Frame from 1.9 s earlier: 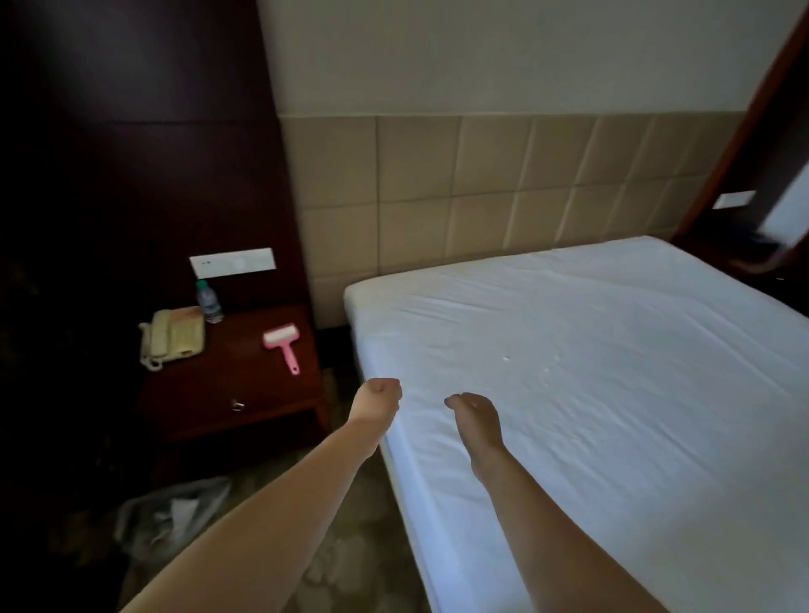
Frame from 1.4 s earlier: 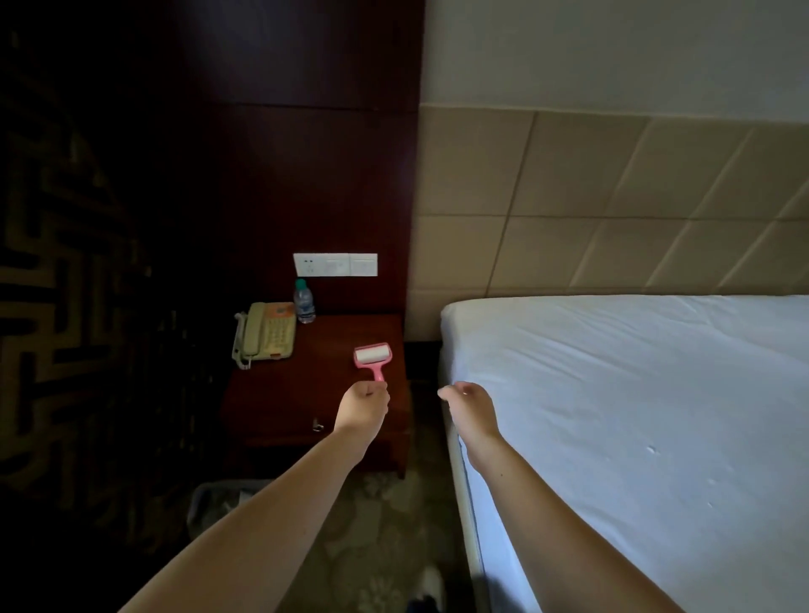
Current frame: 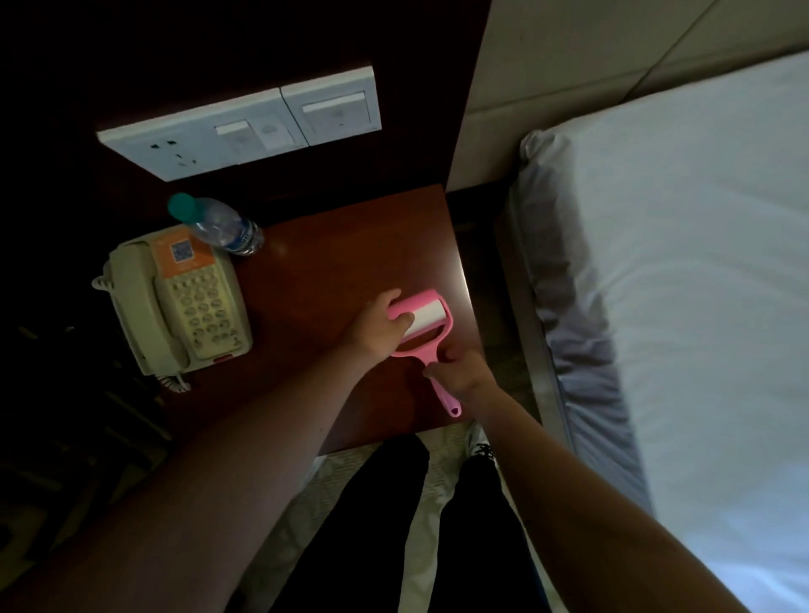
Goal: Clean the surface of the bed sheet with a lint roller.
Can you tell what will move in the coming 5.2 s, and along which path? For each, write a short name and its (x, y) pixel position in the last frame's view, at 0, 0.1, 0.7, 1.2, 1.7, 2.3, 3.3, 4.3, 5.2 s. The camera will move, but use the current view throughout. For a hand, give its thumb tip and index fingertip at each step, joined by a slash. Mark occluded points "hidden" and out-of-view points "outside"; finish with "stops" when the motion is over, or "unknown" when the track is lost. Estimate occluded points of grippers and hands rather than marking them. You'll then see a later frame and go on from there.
pink lint roller: (426, 341) (426, 341) (437, 344) (446, 337) (495, 326) (543, 314) outside outside outside
pink lint roller cover: (410, 303) (411, 303) (410, 315) (386, 289) (417, 313) (426, 343) hidden hidden hidden
left hand: (408, 313)/(397, 289) (408, 311)/(395, 290) (426, 297)/(415, 325) (392, 278)/(372, 283) (428, 323)/(401, 294) (439, 316)/(429, 270) outside outside outside
right hand: (425, 373)/(431, 368) (420, 374)/(427, 369) (439, 360)/(444, 358) (453, 354)/(460, 354) (488, 347)/(494, 351) (531, 338)/(534, 351) outside outside outside

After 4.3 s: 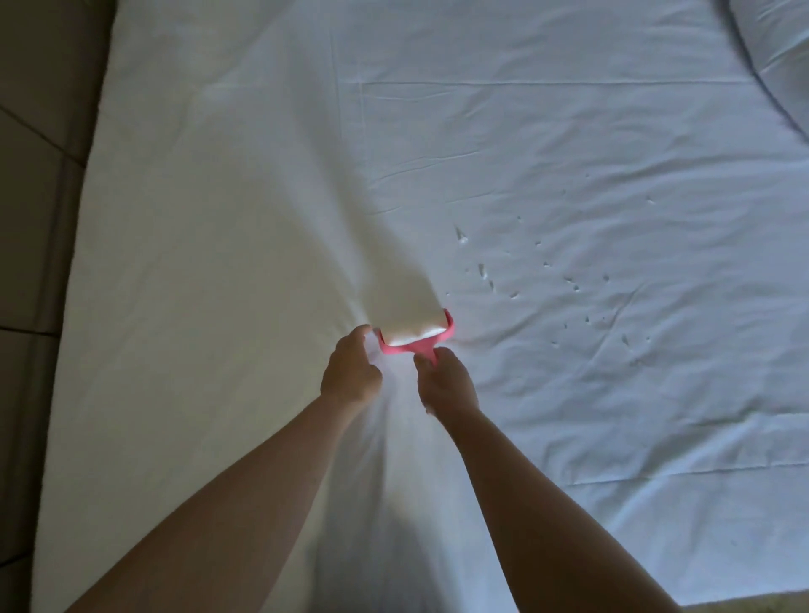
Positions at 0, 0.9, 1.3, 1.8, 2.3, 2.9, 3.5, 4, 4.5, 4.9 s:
pink lint roller: (420, 340) (402, 259) (440, 336) (495, 381) (520, 365) (483, 227) (452, 117) (451, 112) (482, 202) (507, 274)
left hand: (365, 365)/(365, 326) (350, 324)/(338, 282) (403, 369)/(401, 367) (532, 368)/(513, 388) (531, 377)/(541, 387) (494, 241)/(507, 250) (463, 131)/(472, 140) (461, 126)/(471, 136) (494, 214)/(505, 229) (518, 288)/(529, 301)
right hand: (420, 353)/(421, 370) (404, 267)/(412, 286) (446, 348)/(454, 367) (509, 385)/(514, 430) (527, 377)/(512, 414) (494, 243)/(482, 268) (462, 128)/(449, 157) (461, 124)/(450, 153) (496, 213)/(484, 242) (522, 289)/(506, 321)

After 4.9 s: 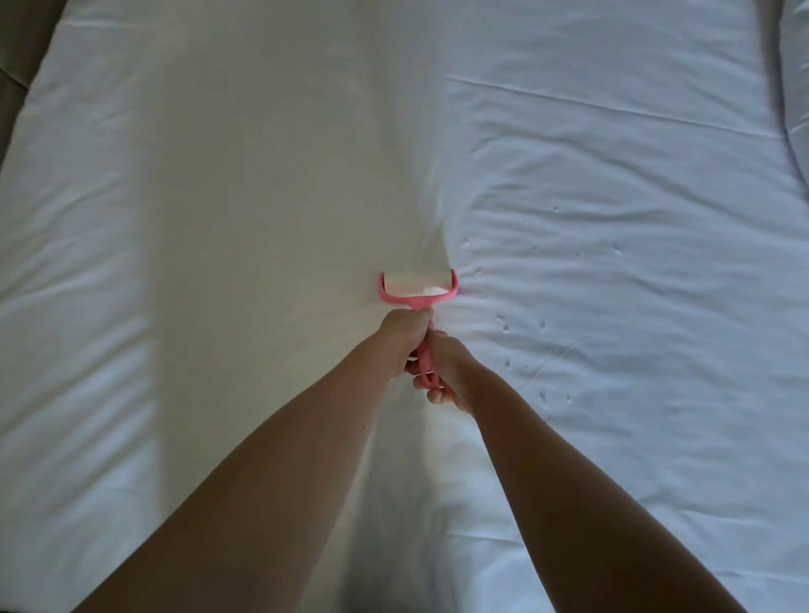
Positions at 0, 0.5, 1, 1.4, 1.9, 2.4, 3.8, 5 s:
pink lint roller: (420, 301) (427, 403) (428, 493) (433, 597) outside (527, 549) (532, 249) (534, 77)
left hand: (429, 317)/(440, 333) (440, 416)/(449, 432) (437, 503)/(442, 524) outside outside (540, 567)/(546, 578) (540, 267)/(543, 280) (532, 97)/(541, 109)
right hand: (427, 320)/(404, 351) (436, 430)/(415, 462) (431, 526)/(408, 571) outside outside (526, 572)/outside (536, 263)/(511, 296) (535, 109)/(523, 123)

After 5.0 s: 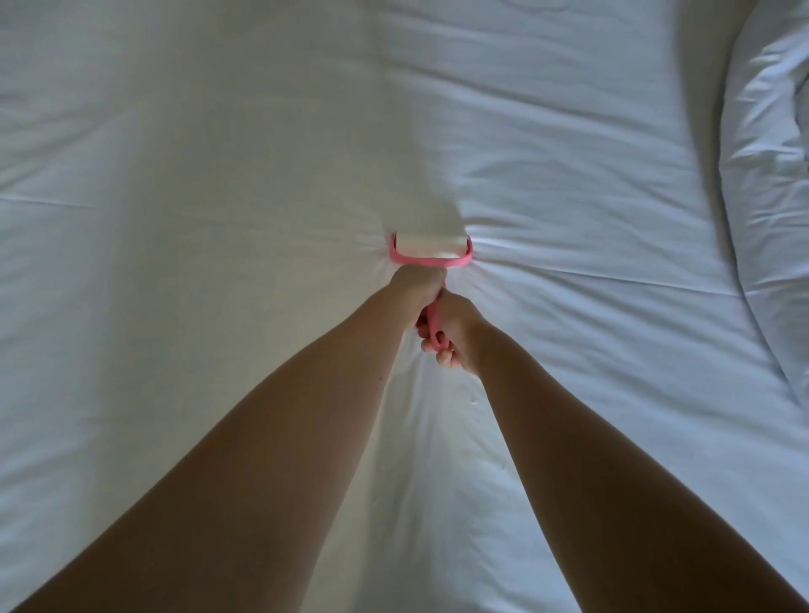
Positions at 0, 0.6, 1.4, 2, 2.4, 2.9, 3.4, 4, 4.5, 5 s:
pink lint roller: (431, 262) (448, 422) outside outside outside outside outside outside outside outside
left hand: (435, 277)/(444, 295) (458, 438)/(469, 458) outside outside outside outside outside outside outside outside
right hand: (437, 297)/(418, 323) (462, 444)/(443, 511) outside outside outside outside outside outside outside outside

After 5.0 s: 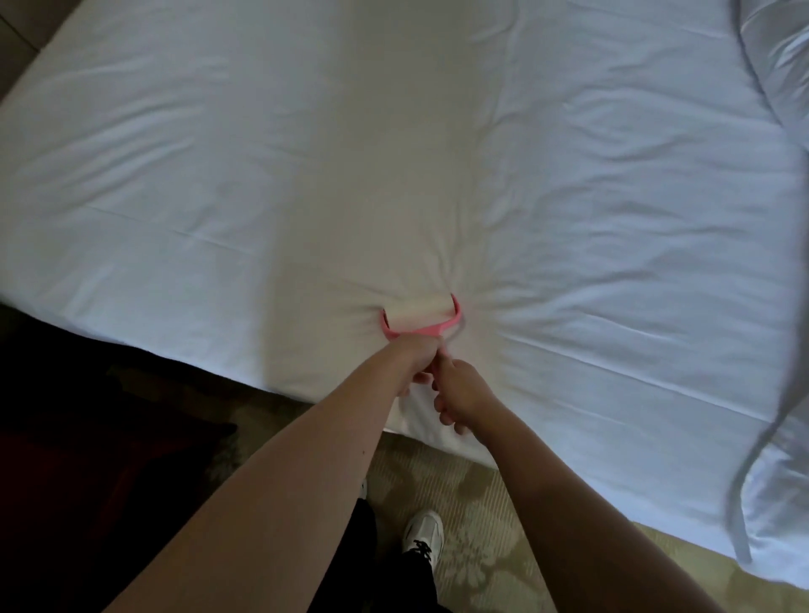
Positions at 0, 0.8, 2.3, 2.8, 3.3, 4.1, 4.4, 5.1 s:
pink lint roller: (425, 329) (375, 158) (447, 4) (447, 12) (447, 19) (425, 147) (457, 125) (552, 96)
left hand: (444, 355)/(451, 370) (382, 177)/(384, 184) (448, 20)/(452, 22) unknown
right hand: (439, 351)/(428, 375) (384, 172)/(368, 212) (454, 23)/(428, 58) unknown

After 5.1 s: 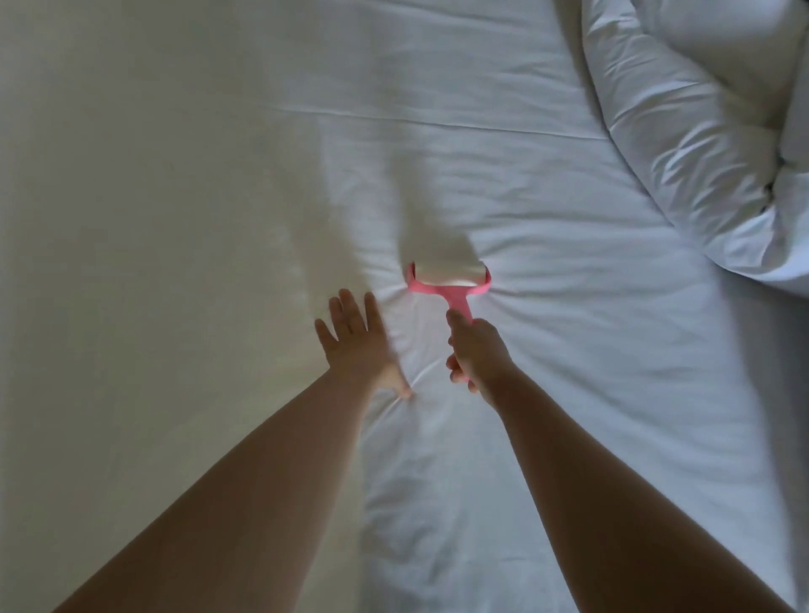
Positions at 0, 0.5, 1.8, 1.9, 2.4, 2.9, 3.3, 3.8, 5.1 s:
pink lint roller: (451, 291) (440, 205) (411, 313) (409, 290) (387, 169) (389, 156) (417, 253) (451, 403) outside
left hand: (409, 394)/(360, 291) (412, 398)/(359, 295) (417, 320)/(427, 342) (417, 302)/(423, 314) (398, 192)/(403, 192) (398, 173)/(406, 175) (424, 268)/(438, 278) (457, 418)/(470, 432) outside
right hand: (456, 315)/(449, 341) (442, 227)/(438, 252) (422, 316)/(399, 369) (419, 286)/(397, 343) (395, 178)/(381, 216) (394, 170)/(384, 206) (427, 269)/(420, 305) (461, 422)/(443, 465) outside

